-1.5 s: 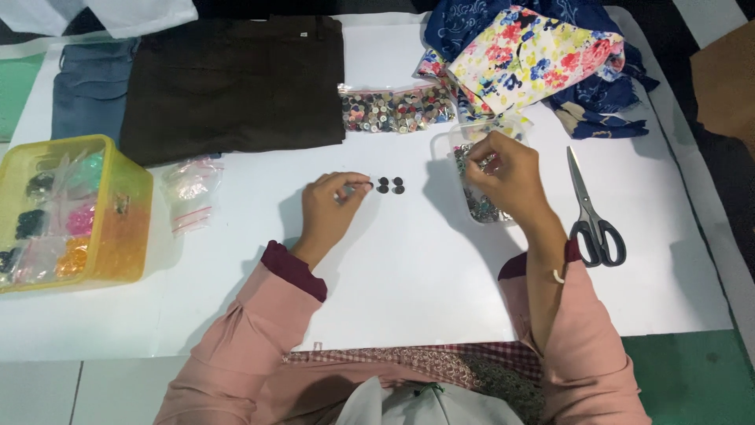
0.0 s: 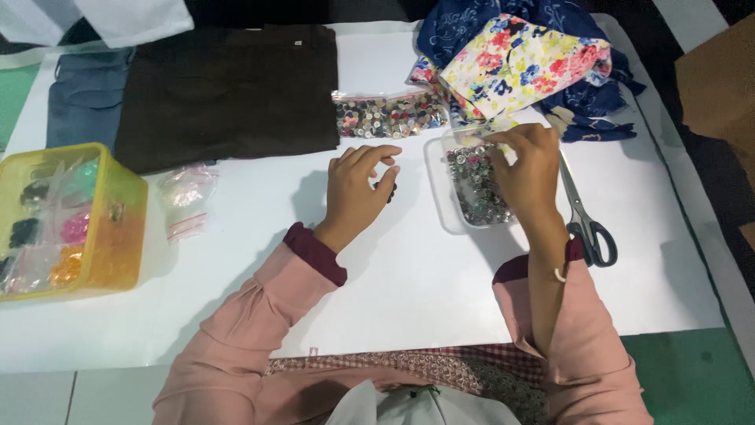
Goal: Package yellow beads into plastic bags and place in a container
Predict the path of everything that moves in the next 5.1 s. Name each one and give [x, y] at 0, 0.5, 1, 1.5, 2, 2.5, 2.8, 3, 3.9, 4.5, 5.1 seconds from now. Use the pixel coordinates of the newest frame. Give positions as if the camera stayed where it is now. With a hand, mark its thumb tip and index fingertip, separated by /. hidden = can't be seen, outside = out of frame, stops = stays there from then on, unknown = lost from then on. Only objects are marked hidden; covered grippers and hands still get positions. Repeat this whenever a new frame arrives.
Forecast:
dark round button: hidden hidden hidden hidden hidden [435, 158] [424, 181] [401, 185] [374, 200] stops
left hand: [395, 169]/[399, 153] [467, 177]/[476, 178] [473, 198]/[471, 201] [466, 188]/[468, 196] [472, 164]/[470, 166] [433, 160]/[427, 160] [420, 184]/[416, 183] [400, 188]/[395, 184] [366, 206]/[370, 200] [384, 194]/[386, 185] [471, 184]/[479, 181]
right hand: [495, 149]/[489, 138] [515, 164]/[510, 158] [505, 181]/[508, 178] [489, 177]/[492, 174] [493, 174]/[492, 173] [491, 172]/[494, 168] [495, 182]/[497, 177] [491, 185]/[489, 180] [400, 204]/[398, 202] [424, 188]/[423, 174] [490, 184]/[483, 169]

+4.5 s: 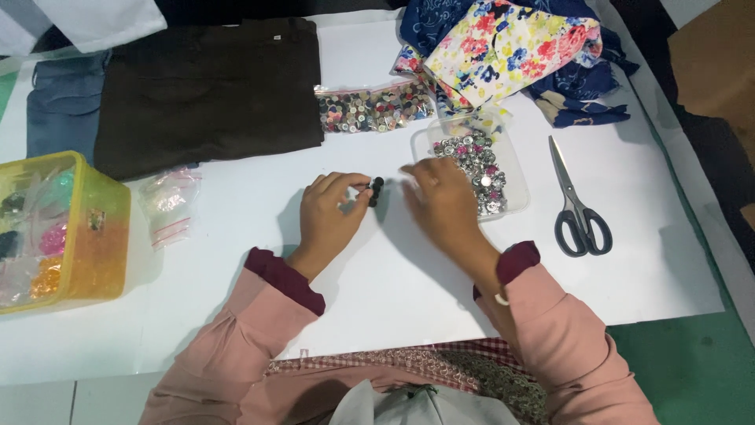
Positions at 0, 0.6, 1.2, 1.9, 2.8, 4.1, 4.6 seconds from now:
small clear zip bag: [170, 220] [170, 220] [170, 220] hidden [162, 229] [343, 163] [345, 170]
left hand: [366, 193]/[367, 184] [456, 178]/[464, 175] [462, 183]/[463, 178] [181, 213]/[173, 192] [154, 239]/[151, 230] [331, 164]/[332, 167] [361, 181]/[345, 144]
right hand: [408, 184]/[405, 170] [477, 177]/[469, 161] [493, 163]/[482, 148] [318, 208]/[304, 200] [172, 227]/[178, 225] [343, 153]/[343, 153] [346, 166]/[340, 157]

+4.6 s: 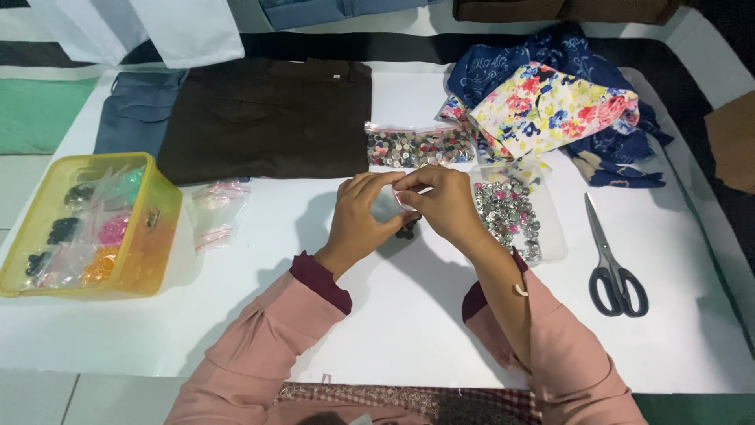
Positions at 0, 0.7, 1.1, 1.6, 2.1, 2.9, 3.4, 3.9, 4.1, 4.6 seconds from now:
small clear zip bag: [399, 201] [374, 194] [374, 196] [381, 196] [382, 206] [373, 201] [374, 205] [381, 214] [382, 214] [374, 203]
left hand: [412, 213]/[404, 176] [390, 206]/[377, 169] [392, 206]/[379, 171] [395, 210]/[387, 175] [400, 213]/[387, 179] [394, 207]/[377, 171] [397, 210]/[381, 172] [403, 217]/[394, 181] [403, 216]/[391, 180] [395, 208]/[379, 172]
right hand: [400, 197]/[396, 188] [418, 222]/[401, 210] [421, 222]/[409, 215] [398, 199]/[396, 177] [401, 201]/[384, 181] [413, 228]/[404, 216] [416, 200]/[414, 186] [403, 204]/[395, 194] [399, 199]/[393, 187] [404, 242]/[394, 229]

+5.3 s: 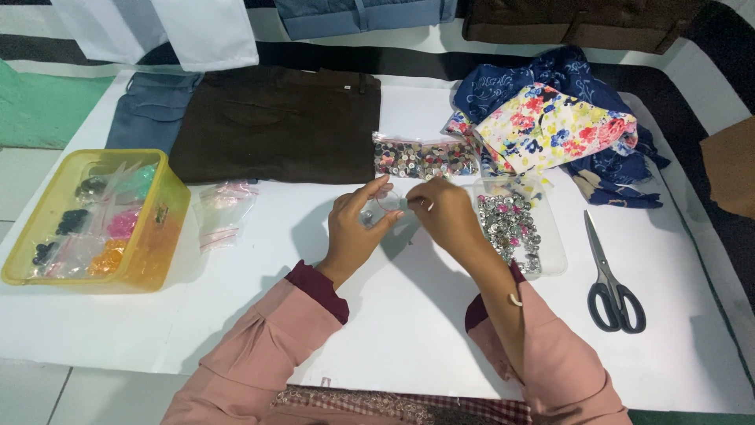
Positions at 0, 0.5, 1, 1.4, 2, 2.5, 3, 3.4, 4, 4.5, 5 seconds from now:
small clear zip bag: [382, 208] [386, 211] [364, 231] [301, 241] [86, 226] [87, 194] hidden hidden hidden hidden hidden
left hand: [400, 213]/[387, 176] [399, 219]/[390, 179] [363, 213]/[366, 199] [310, 259]/[310, 243] [81, 244]/[54, 225] [67, 210]/[77, 199] [187, 185]/[209, 160] [425, 202]/[443, 191] [499, 231]/[508, 225] [503, 230]/[510, 218] [498, 221]/[506, 216]
right hand: [414, 206]/[407, 199] [402, 202]/[386, 192] [370, 221]/[369, 215] [295, 226]/[291, 198] [86, 224]/[65, 213] [110, 190]/[106, 192] [226, 204]/[209, 200] [484, 207]/[472, 194] [548, 229]/[537, 217] [541, 225]/[532, 217] [542, 225]/[533, 218]

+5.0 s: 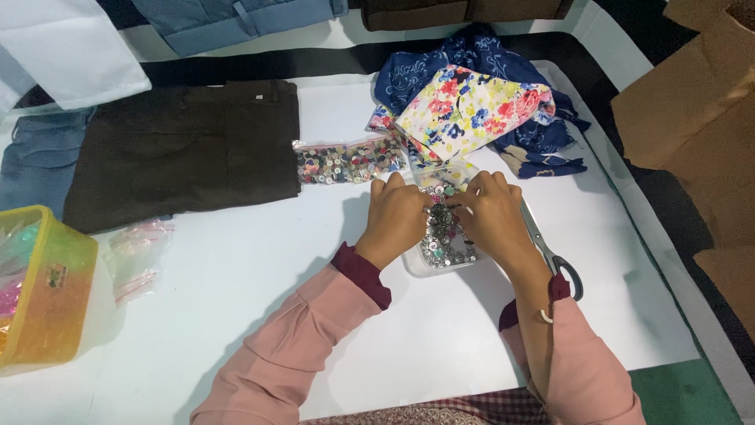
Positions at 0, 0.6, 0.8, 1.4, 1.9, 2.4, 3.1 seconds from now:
left hand: [419, 215]/[428, 208] [433, 235]/[437, 228] [434, 235]/[438, 227] [427, 217]/[430, 213] [427, 222]/[429, 213] [433, 221]/[436, 218] [434, 216]/[434, 216]

